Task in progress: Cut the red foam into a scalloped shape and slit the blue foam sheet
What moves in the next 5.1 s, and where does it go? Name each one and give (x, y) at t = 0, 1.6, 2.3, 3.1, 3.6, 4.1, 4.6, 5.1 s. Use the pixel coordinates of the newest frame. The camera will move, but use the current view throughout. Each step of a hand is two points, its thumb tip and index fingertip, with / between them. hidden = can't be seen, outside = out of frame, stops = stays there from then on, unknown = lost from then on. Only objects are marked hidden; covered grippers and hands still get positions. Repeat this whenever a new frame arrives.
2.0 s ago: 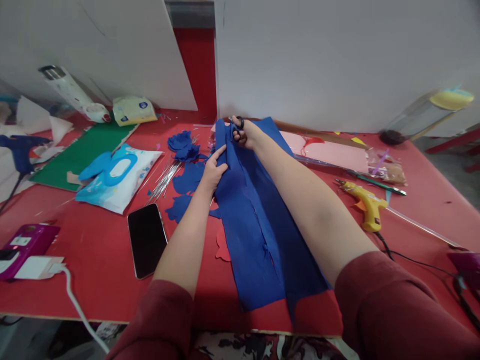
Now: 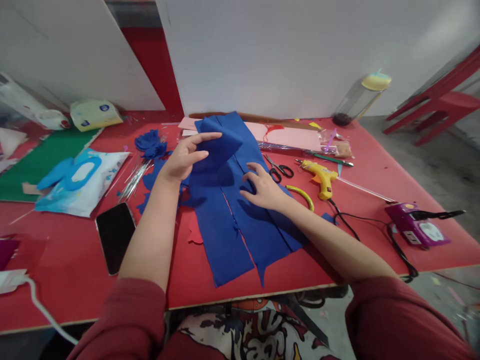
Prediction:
red scalloped foam shape: (195, 229) (195, 229) (203, 225) (221, 220) (250, 199) (247, 204) (245, 208) (232, 196)
long blue foam strip: (212, 200) (240, 186) (237, 184) (232, 175) (221, 167) (221, 173) (225, 169) (222, 154)
left hand: (210, 155)/(219, 135) (205, 159)/(207, 147) (216, 175)/(213, 161) (219, 172)/(216, 159) (204, 162)/(205, 149) (206, 163)/(213, 154) (208, 155)/(223, 152) (217, 151)/(217, 155)
right hand: (242, 191)/(243, 182) (263, 191)/(258, 182) (222, 224)/(213, 223) (234, 200)/(220, 207) (251, 180)/(239, 182) (253, 189)/(236, 193) (245, 194)/(234, 195) (241, 183)/(234, 181)

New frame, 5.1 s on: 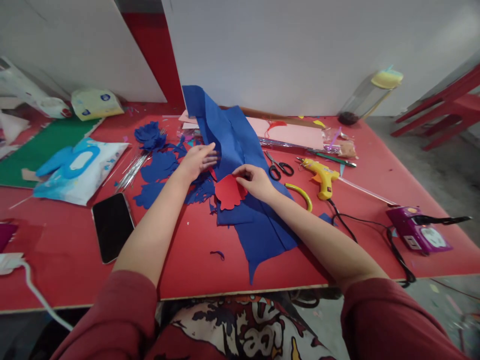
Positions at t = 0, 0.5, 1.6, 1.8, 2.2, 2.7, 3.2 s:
left hand: (216, 144)/(216, 149) (232, 169)/(230, 173) (228, 189)/(231, 176) (225, 182)/(228, 173) (219, 176)/(229, 176) (221, 173)/(230, 177) (230, 189)/(233, 175)
right hand: (238, 179)/(232, 176) (241, 177)/(235, 173) (236, 181)/(237, 173) (240, 178)/(239, 171) (237, 181)/(230, 184) stops

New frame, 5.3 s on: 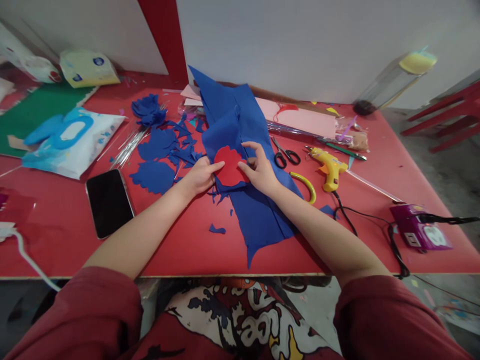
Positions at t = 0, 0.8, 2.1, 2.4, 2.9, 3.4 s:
left hand: (229, 163)/(231, 158) (226, 163)/(230, 157) (223, 154)/(229, 157) (229, 161)/(231, 160) (228, 161)/(227, 162) (231, 167)/(232, 166)
right hand: (239, 164)/(242, 147) (244, 161)/(246, 164) (242, 163)/(247, 168) (241, 162)/(247, 168) (243, 160)/(246, 163) (240, 165)/(243, 153)

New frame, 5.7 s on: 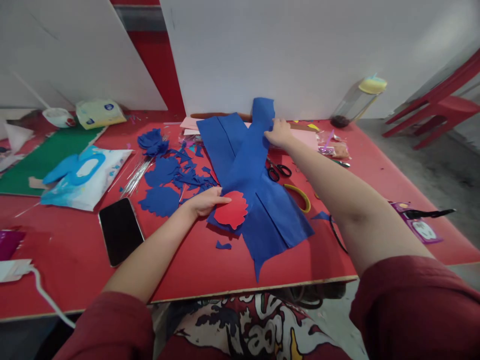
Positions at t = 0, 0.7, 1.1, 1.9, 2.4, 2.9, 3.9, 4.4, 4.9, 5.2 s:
black-handled scissors: (275, 169) (273, 170) (292, 173) (273, 210) (267, 207) (269, 206) (264, 205) stops
right hand: (266, 132)/(272, 121) (274, 176)/(275, 167) (293, 179)/(296, 173) (273, 215)/(279, 215) (266, 210)/(275, 210) (270, 209)/(274, 205) (269, 202)/(272, 207) stops

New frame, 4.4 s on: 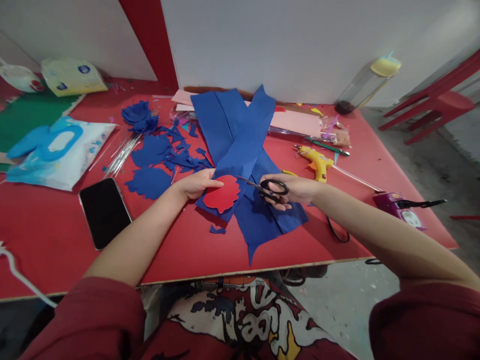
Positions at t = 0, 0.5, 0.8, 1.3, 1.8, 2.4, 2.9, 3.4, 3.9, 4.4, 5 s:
black-handled scissors: (264, 188) (261, 188) (262, 188) (262, 188) (259, 188) (258, 188) (256, 188) (255, 188) (252, 186) stops
right hand: (267, 186)/(268, 191) (265, 185)/(268, 192) (266, 185)/(269, 191) (268, 188)/(267, 189) (263, 185)/(266, 193) (263, 187)/(262, 190) (260, 186)/(260, 190) (259, 188)/(261, 188) (256, 188)/(257, 187) stops

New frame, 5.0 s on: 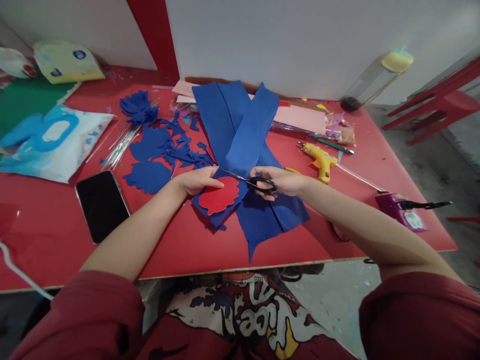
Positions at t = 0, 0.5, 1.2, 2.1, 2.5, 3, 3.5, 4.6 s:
black-handled scissors: (251, 181) (248, 181) (246, 182) (242, 180) (243, 178) (244, 176) (245, 164) (253, 171)
red scalloped foam shape: (219, 195) (218, 195) (217, 196) (217, 196) (217, 195) (217, 196) (217, 205) (231, 196)
small folded blue foam square: hidden hidden hidden hidden hidden hidden (218, 209) (228, 194)
left hand: (226, 189)/(235, 179) (225, 189)/(235, 178) (225, 190)/(235, 180) (226, 188)/(233, 180) (226, 189)/(234, 178) (226, 191)/(233, 182) (227, 200)/(239, 196) (238, 183)/(242, 180)
right hand: (254, 185)/(256, 182) (254, 186)/(253, 181) (249, 186)/(252, 178) (243, 184)/(249, 175) (245, 185)/(253, 173) (251, 177)/(247, 173) (255, 163)/(249, 168) (242, 185)/(257, 172)

